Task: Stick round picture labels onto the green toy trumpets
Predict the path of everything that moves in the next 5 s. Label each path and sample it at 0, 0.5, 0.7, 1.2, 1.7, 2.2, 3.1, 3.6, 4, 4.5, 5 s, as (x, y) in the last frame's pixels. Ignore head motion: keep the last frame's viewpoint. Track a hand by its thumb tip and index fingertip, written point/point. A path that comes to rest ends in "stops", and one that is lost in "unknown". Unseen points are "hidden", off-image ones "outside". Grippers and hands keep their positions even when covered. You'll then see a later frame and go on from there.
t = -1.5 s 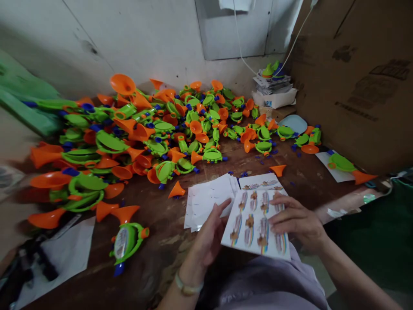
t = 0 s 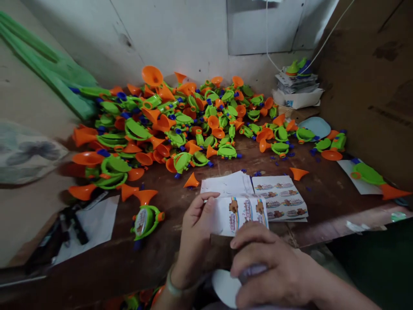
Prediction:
green toy trumpet with orange bell: (182, 162) (182, 162) (182, 162) (172, 154) (140, 154) (211, 198) (223, 197) (226, 195) (226, 194) (225, 195) (224, 197)
white sheet of picture labels: (237, 215) (233, 199) (235, 197) (230, 193) stops
oval picture label: (226, 288) (225, 254) (225, 243) (225, 220) (236, 189) (248, 153) (253, 153) (256, 153) (256, 152) (258, 149) (272, 137)
oval picture label: hidden hidden (240, 213) (223, 247) (226, 234) (234, 209) (232, 201) (233, 200) (233, 199) (230, 201) (229, 201)
left hand: (221, 199)/(222, 202) (226, 200)/(228, 204) (224, 191)/(228, 196) (194, 163)/(191, 152) (145, 141)/(139, 148) (205, 190)/(212, 182) (234, 214)/(218, 187) (232, 209)/(220, 188) (230, 205)/(220, 187) (227, 209)/(217, 192) (224, 207)/(212, 190)
right hand: (241, 271)/(237, 276) (247, 204)/(243, 188) (247, 211)/(232, 210) (238, 243)/(230, 226) (249, 228)/(252, 198) (242, 195)/(263, 163) (239, 192)/(266, 164) (240, 192)/(268, 164) (241, 191)/(268, 163) (243, 187)/(267, 163) (245, 181)/(273, 156)

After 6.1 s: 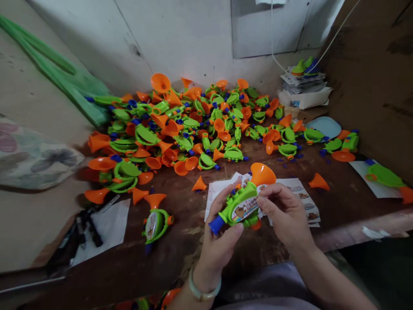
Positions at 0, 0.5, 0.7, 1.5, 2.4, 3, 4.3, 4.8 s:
green toy trumpet with orange bell: (241, 206) (241, 205) (241, 205) (233, 214) (172, 217) stops
white sheet of picture labels: (253, 211) (253, 211) (253, 211) (253, 211) (245, 191) (232, 209) (223, 196) (226, 197)
oval picture label: (245, 209) (245, 209) (245, 208) (238, 215) (174, 216) stops
oval picture label: hidden hidden hidden hidden hidden hidden (253, 175) (250, 197)
left hand: (244, 226)/(229, 190) (243, 219)/(231, 189) (243, 217)/(231, 188) (232, 226)/(225, 205) (229, 212)/(226, 196) (238, 207)/(234, 201) (221, 194)/(215, 186) (224, 192)/(221, 187)
right hand: (254, 198)/(260, 198) (253, 200)/(259, 199) (253, 200)/(259, 199) (263, 183)/(270, 169) (264, 183)/(265, 173) (249, 208)/(247, 207) (253, 206)/(261, 188) (258, 207)/(250, 209)

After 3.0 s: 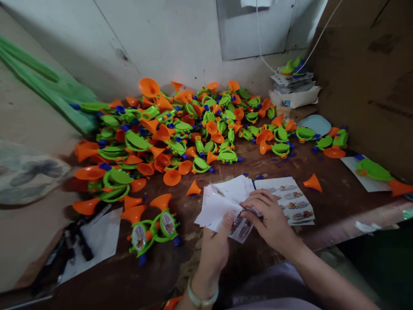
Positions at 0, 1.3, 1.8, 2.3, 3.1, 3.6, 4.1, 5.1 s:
green toy trumpet with orange bell: (281, 150) (281, 150) (281, 150) (281, 150) (281, 150) (279, 140) (267, 155) (230, 200)
white sheet of picture labels: (225, 213) (214, 200) (218, 200) (218, 194) (224, 194) (236, 193) (209, 191) (209, 191)
oval picture label: hidden (245, 176) (242, 199) (256, 213) (261, 144) (263, 121) (272, 147) (272, 151)
oval picture label: hidden (238, 221) (239, 221) (235, 211) hidden hidden (233, 191) (231, 200)
left hand: (231, 210)/(228, 204) (213, 197)/(208, 189) (217, 195)/(215, 190) (214, 190)/(212, 185) (223, 188)/(221, 188) (229, 195)/(220, 179) unknown
right hand: (242, 210)/(240, 209) (245, 208)/(253, 190) (251, 209)/(243, 212) (255, 210)/(250, 212) unknown

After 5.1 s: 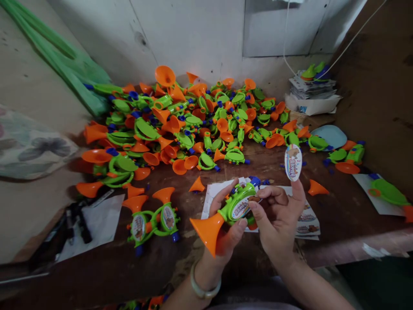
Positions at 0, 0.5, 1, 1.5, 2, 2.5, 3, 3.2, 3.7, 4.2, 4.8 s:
green toy trumpet with orange bell: (237, 205) (236, 203) (235, 205) (234, 206) (242, 200) (224, 203) (230, 207) (230, 207) (231, 205) (230, 205) (158, 212)
oval picture label: (293, 162) (290, 161) (295, 159) (293, 149) (280, 165) (225, 210) (233, 210) (233, 210) (235, 209) (235, 209) (181, 215)
left hand: (242, 221)/(228, 188) (237, 212)/(228, 187) (239, 219)/(227, 192) (236, 217)/(224, 190) (247, 221)/(227, 188) (233, 215)/(222, 188) (235, 224)/(222, 196) (235, 226)/(222, 198) (234, 221)/(224, 199) (232, 218)/(225, 202) (174, 219)/(173, 205)
right hand: (253, 201)/(291, 179) (252, 202)/(288, 178) (252, 199)/(287, 175) (251, 188)/(284, 167) (246, 210)/(270, 182) (247, 239)/(241, 215) (246, 200)/(252, 203) (246, 200)/(252, 203) (247, 202)/(252, 203) (248, 198)/(248, 201) (248, 193)/(254, 178)

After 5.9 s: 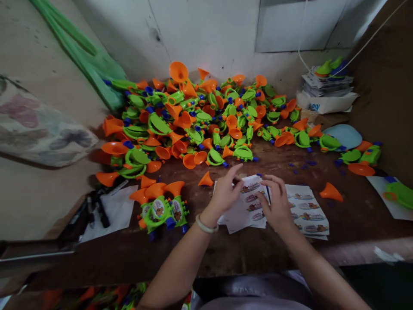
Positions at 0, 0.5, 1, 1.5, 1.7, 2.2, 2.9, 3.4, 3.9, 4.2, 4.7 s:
green toy trumpet with orange bell: (243, 153) (243, 153) (243, 153) (243, 153) (243, 153) (243, 153) (287, 182) (277, 206) stops
white sheet of picture labels: (246, 205) (249, 231) (252, 225) (267, 243) (267, 217) (257, 210) (243, 192) stops
oval picture label: hidden hidden (252, 227) (271, 184) (269, 195) (304, 181) (368, 154) (365, 153) (322, 160) (313, 160) (311, 163)
oval picture label: hidden hidden hidden hidden hidden hidden (332, 154) (313, 155) (286, 209) (282, 210) (282, 211)
left hand: (241, 182)/(243, 166) (251, 200)/(252, 182) (249, 197)/(244, 183) (257, 198)/(258, 187) (260, 203)/(262, 192) (246, 184)/(251, 182) (272, 194)/(280, 176) (279, 222)/(269, 188) (284, 227)/(269, 183) (286, 228)/(271, 184) (281, 219)/(271, 186)
right hand: (255, 191)/(257, 183) (258, 204)/(251, 199) (261, 229)/(251, 239) (268, 217)/(274, 197) (270, 214)/(271, 198) (271, 236)/(266, 229) (310, 188)/(340, 168) (299, 180)/(343, 161) (297, 201)/(325, 172) (294, 201)/(316, 171) (293, 201)/(315, 173)

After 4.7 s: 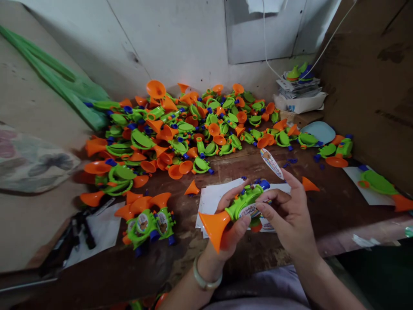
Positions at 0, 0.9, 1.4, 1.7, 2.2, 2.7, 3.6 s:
green toy trumpet with orange bell: (243, 205) (240, 205) (242, 205) (234, 200) (233, 206) (233, 208) (169, 207)
oval picture label: (272, 164) (303, 155) (250, 179) (247, 209) (240, 209) (237, 211) hidden
left hand: (248, 219)/(241, 188) (240, 218)/(232, 189) (255, 226)/(233, 188) (237, 216)/(227, 188) (238, 226)/(230, 196) (236, 219)/(231, 201) (182, 220)/(178, 202)
right hand: (258, 201)/(277, 172) (264, 194)/(297, 170) (245, 217)/(255, 191) (255, 201)/(254, 199) (246, 201)/(248, 203) (245, 200)/(245, 203) (260, 188)/(267, 174)

